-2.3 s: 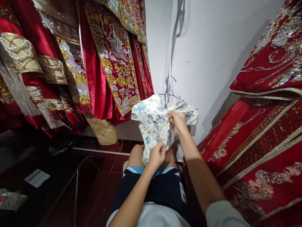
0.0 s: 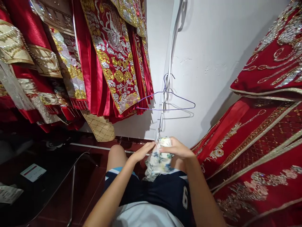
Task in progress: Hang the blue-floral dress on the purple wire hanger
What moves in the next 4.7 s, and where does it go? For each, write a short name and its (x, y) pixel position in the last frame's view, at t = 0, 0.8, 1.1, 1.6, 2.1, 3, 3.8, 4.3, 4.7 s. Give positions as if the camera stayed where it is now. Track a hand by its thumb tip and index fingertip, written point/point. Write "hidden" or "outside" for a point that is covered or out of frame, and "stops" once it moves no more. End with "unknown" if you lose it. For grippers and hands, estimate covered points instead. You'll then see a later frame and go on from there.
blue-floral white dress: (159, 160) (154, 139) (157, 137) (156, 141) (153, 140) (165, 129) (152, 136) (159, 130) (163, 127)
purple wire hanger: (166, 101) (166, 101) (166, 101) (166, 101) (173, 103) (166, 94) hidden hidden hidden
right hand: (160, 150)/(159, 148) (176, 116)/(176, 118) (177, 116)/(178, 117) (174, 117)/(175, 120) (173, 118)/(171, 116) unknown

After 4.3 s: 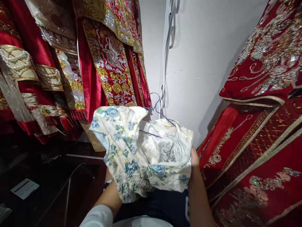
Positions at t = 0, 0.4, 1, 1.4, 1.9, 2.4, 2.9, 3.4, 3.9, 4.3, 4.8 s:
blue-floral white dress: (157, 138) (161, 134) (156, 136) (153, 135) (158, 132) (157, 129) (162, 136) (157, 139) (159, 136) (169, 135) (163, 139)

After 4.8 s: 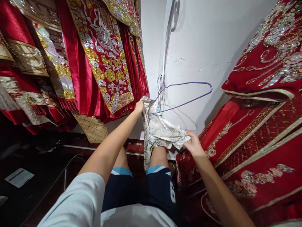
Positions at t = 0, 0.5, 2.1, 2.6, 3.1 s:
blue-floral white dress: (159, 132) (144, 149) (144, 135) (143, 133) (147, 135)
left hand: (144, 101)/(146, 102) (142, 122)/(142, 124) (130, 119)/(127, 117) (138, 93)/(138, 89) (141, 100)/(138, 105)
right hand: (184, 133)/(187, 134) (154, 130)/(151, 141) unknown

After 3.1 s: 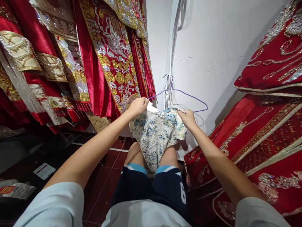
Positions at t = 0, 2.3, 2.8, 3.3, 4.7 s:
blue-floral white dress: (156, 134) hidden (161, 124) (155, 124) (160, 127)
purple wire hanger: (175, 100) hidden hidden (167, 91) (167, 91)
right hand: (177, 112)/(183, 117) (213, 147)/(183, 135) (187, 139)/(179, 140) (161, 144)/(162, 147) (164, 145)/(166, 152)

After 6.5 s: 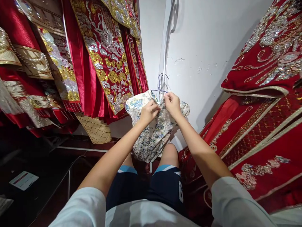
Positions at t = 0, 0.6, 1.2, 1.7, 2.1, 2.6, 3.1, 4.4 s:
blue-floral white dress: (155, 128) (167, 127) (161, 129) (147, 148) (151, 152) (156, 151) (150, 136) (155, 128)
left hand: (159, 111)/(159, 113) (144, 102)/(144, 102) (146, 108)/(143, 98) (139, 124)/(136, 125) (164, 151)/(165, 151) (156, 139)/(149, 150) (134, 126)/(136, 124) (143, 100)/(144, 101)
right hand: (164, 93)/(165, 98) (202, 89)/(201, 96) (189, 130)/(192, 134) (166, 137)/(167, 141) unknown

